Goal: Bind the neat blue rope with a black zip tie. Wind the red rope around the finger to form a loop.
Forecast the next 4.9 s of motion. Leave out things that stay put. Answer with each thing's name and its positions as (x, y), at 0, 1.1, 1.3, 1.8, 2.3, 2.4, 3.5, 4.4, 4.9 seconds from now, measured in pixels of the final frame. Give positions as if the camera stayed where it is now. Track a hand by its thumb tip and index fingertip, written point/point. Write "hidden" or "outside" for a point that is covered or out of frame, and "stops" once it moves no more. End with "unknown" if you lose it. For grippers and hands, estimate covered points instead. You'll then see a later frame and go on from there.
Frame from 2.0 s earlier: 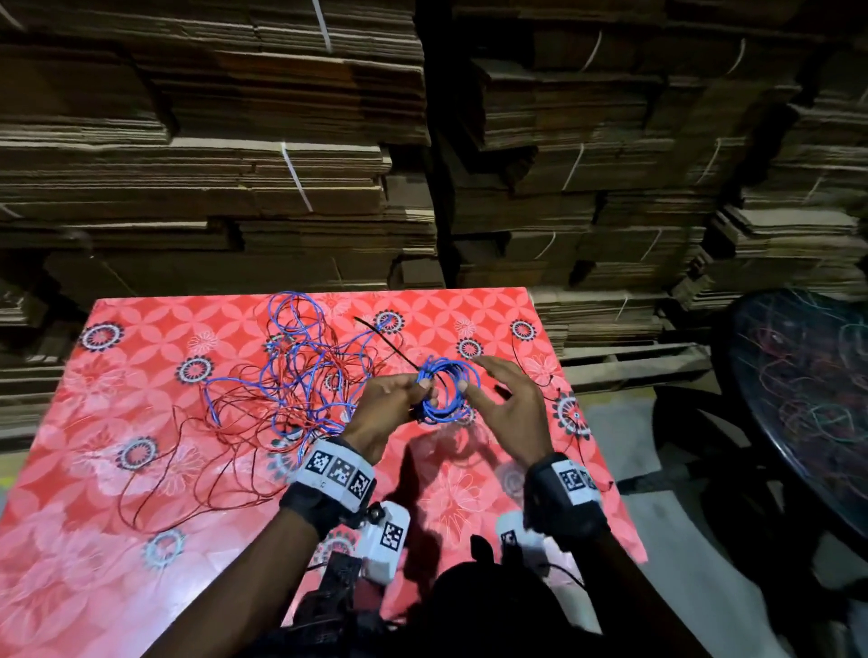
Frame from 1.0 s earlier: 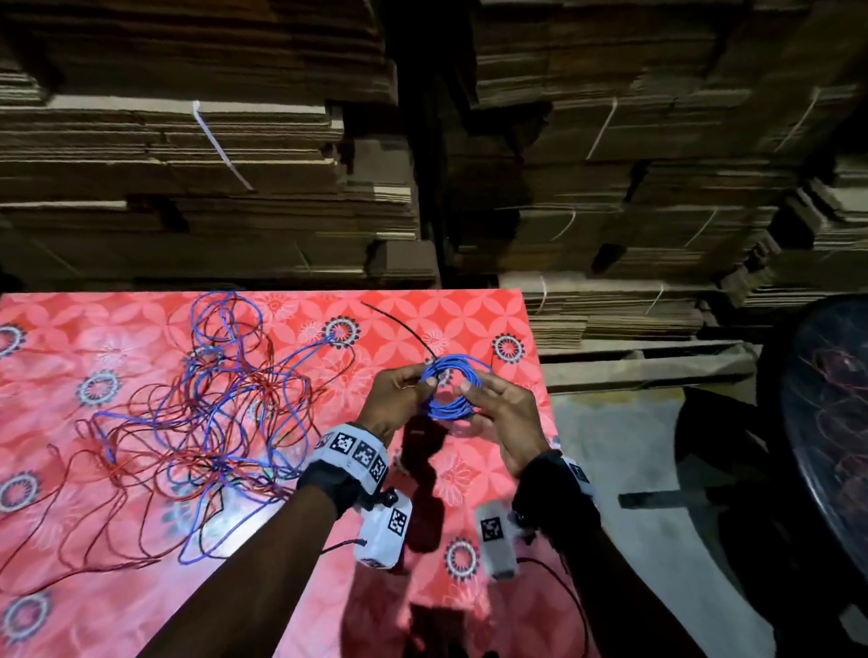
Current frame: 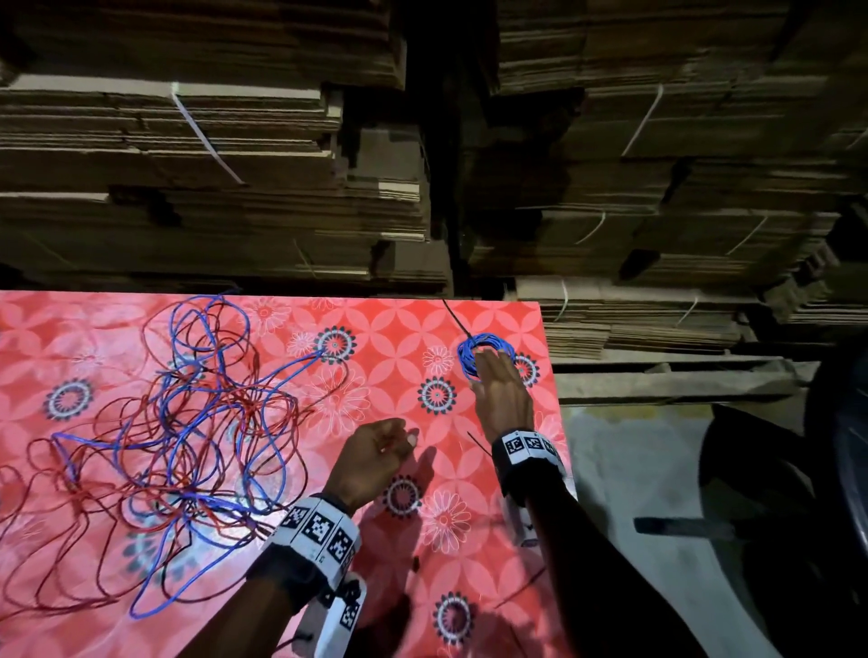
red rope: (170, 454) (170, 454) (170, 454) (170, 454) (170, 454) (170, 454) (170, 454) (80, 482) (139, 444)
left hand: (420, 437)/(405, 451) (428, 408)/(428, 385) (463, 405)/(468, 373) (474, 392)/(477, 346) (421, 404)/(415, 355) (393, 427)/(389, 375) (28, 597)/(54, 544) outside outside
right hand: (475, 393)/(479, 361) (498, 364)/(497, 359) (518, 376)/(508, 375) (514, 353)/(517, 348) (483, 383)/(486, 359) (462, 402)/(468, 374) (156, 548)/(179, 519) outside (106, 377)/(111, 424)

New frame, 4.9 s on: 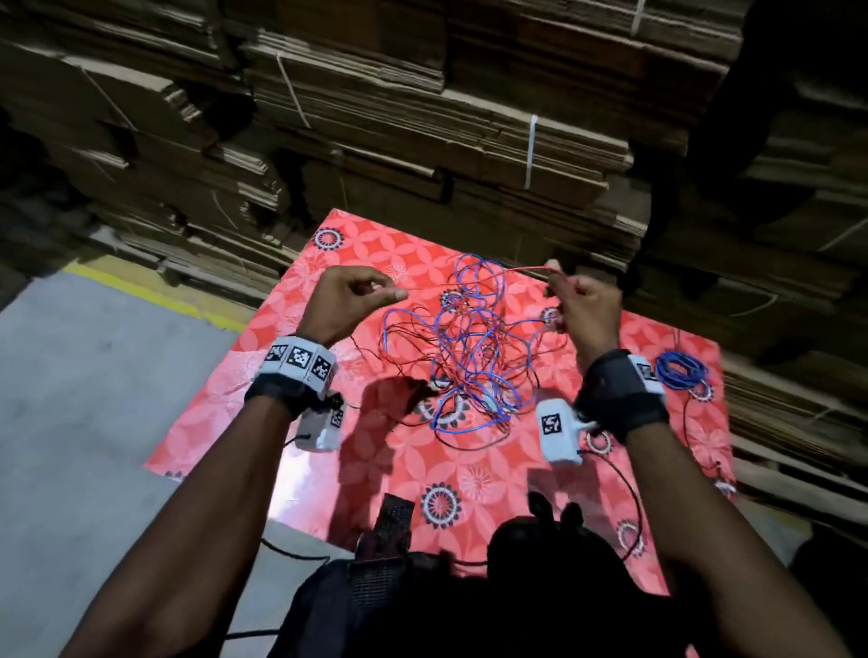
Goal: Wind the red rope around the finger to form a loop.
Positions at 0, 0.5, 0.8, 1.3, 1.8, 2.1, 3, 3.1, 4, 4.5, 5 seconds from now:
red rope: (448, 332) (467, 331) (472, 331) (479, 324) (475, 328) (490, 320) (472, 328) (477, 321) (483, 323) (495, 351) (505, 343)
left hand: (405, 292)/(397, 293) (399, 307)/(397, 321) (474, 303)/(472, 308) (433, 284)/(417, 287) (393, 230)/(392, 239) (477, 223)/(478, 228) (429, 276)/(435, 284) (434, 262)/(446, 266) (422, 225)/(432, 224) (507, 299)/(492, 288) (544, 281)/(539, 295)
right hand: (548, 269)/(546, 295) (598, 295)/(611, 296) (513, 338)/(534, 273) (698, 237)/(661, 261) (675, 248)/(651, 265) (534, 289)/(534, 268) (515, 312)/(543, 243) (519, 299)/(580, 226) (565, 332)/(554, 328) (570, 334)/(558, 334) (594, 327)/(595, 329)

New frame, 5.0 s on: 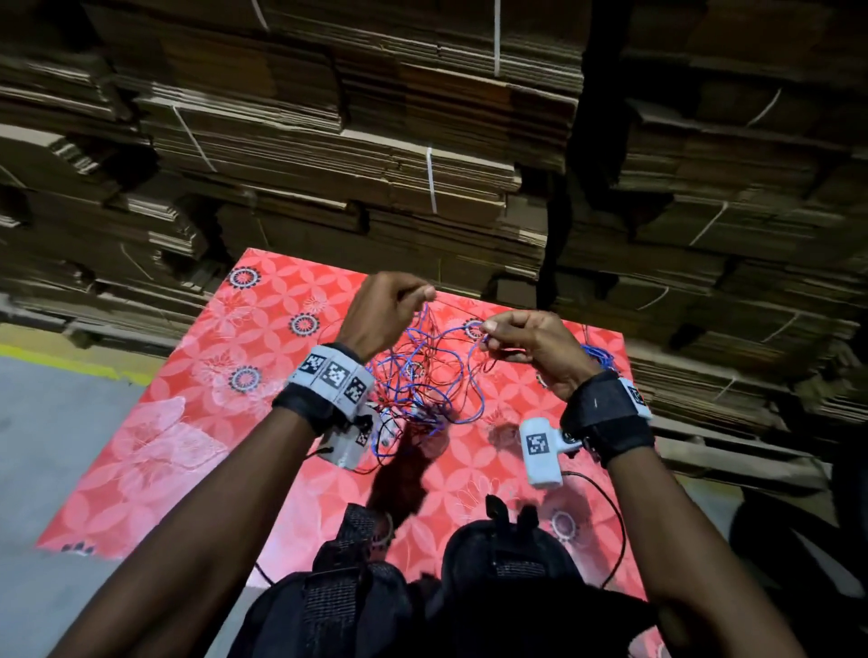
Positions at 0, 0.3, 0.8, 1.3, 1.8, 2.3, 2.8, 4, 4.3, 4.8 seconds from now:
red rope: (423, 355) (418, 351) (435, 380) (461, 348) (463, 357) (432, 355) (510, 332) (567, 348) (548, 331) (551, 357)
left hand: (434, 290)/(432, 303) (378, 266)/(383, 272) (475, 316)/(477, 289) (484, 280)/(480, 284) (503, 300)/(500, 302) (540, 358)/(516, 382) (506, 321)/(493, 331) (540, 344)/(525, 348) (535, 296)/(523, 298) (541, 287)/(534, 292)
right hand: (484, 326)/(484, 327) (518, 356)/(521, 361) (528, 328)/(518, 336) (551, 321)/(520, 312) (567, 306)/(529, 304) (614, 288)/(606, 286) (539, 315)/(523, 332) (639, 273)/(615, 287) (561, 321)/(552, 341) (549, 342)/(537, 363)

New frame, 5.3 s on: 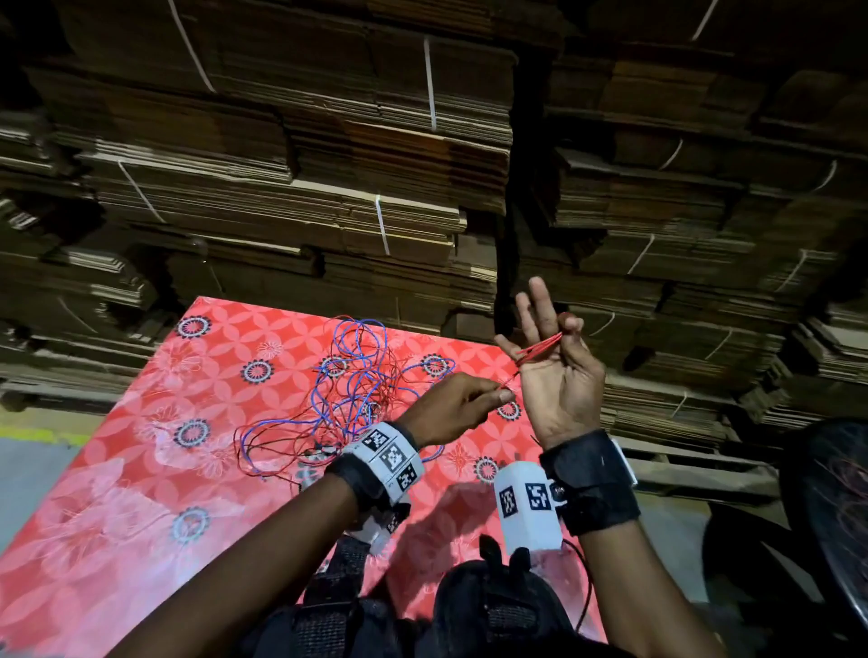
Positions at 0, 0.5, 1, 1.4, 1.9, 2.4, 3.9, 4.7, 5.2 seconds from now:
red rope: (534, 350) (513, 365) (529, 323) (568, 318) (519, 359) (534, 316) (499, 370) (567, 293) (530, 334)
left hand: (510, 391)/(496, 418) (477, 353)/(472, 356) (475, 313)/(478, 322) (490, 422)/(490, 418) (467, 353)/(458, 352) (489, 302)/(493, 311) (485, 319)/(478, 320) (488, 405)/(473, 420) (439, 346)/(433, 351)
right hand: (555, 325)/(564, 328) (507, 363)/(496, 383) (543, 332)/(530, 344) (606, 278)/(598, 277) (495, 368)/(484, 386) (544, 331)/(533, 339) (492, 378)/(490, 398) (592, 263)/(596, 269) (506, 348)/(499, 359)

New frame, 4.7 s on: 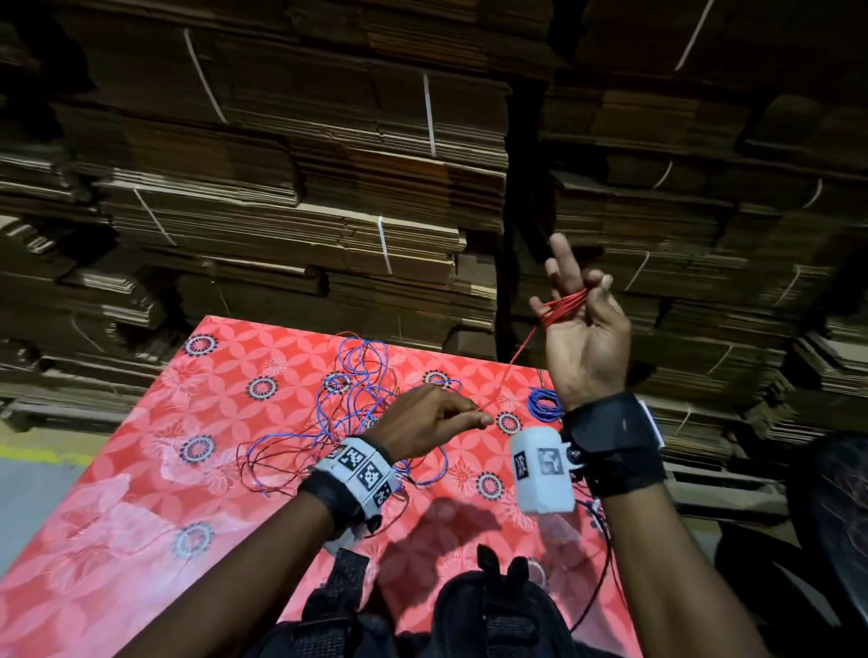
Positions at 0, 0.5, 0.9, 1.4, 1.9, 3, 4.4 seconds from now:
red rope: (562, 307) (528, 347) (482, 368) (570, 318) (614, 322) (515, 334) (506, 320)
left hand: (488, 416)/(474, 431) (440, 359)/(434, 364) (450, 306)/(449, 310) (492, 377)/(490, 411) (449, 396)/(431, 412) (447, 312)/(447, 333) (448, 295)/(427, 309)
right hand: (584, 278)/(587, 283) (505, 361)/(499, 372) (476, 379)/(467, 402) (593, 288)/(595, 285) (615, 304)/(599, 300) (512, 348)/(500, 361) (480, 330)/(466, 345)

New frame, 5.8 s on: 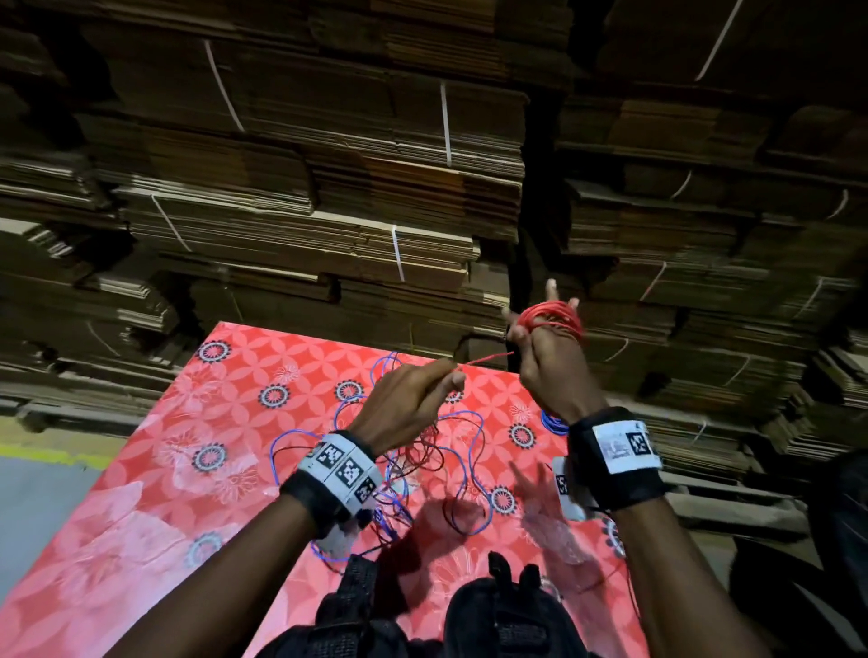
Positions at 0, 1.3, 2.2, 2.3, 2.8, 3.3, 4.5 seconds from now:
red rope: (549, 317) (594, 252) (682, 313) (689, 314) (589, 320) (562, 312) (559, 310)
left hand: (459, 374)/(455, 388) (410, 349)/(419, 352) (294, 371)/(294, 372) (281, 387)/(283, 399) (351, 355)/(349, 353) (468, 327)/(473, 364) (493, 380)/(483, 401)
right hand: (520, 336)/(504, 340) (566, 256)/(549, 271) (662, 306)/(641, 319) (665, 308)/(645, 318) (563, 317)/(551, 335) (536, 312)/(523, 332) (528, 323)/(515, 328)

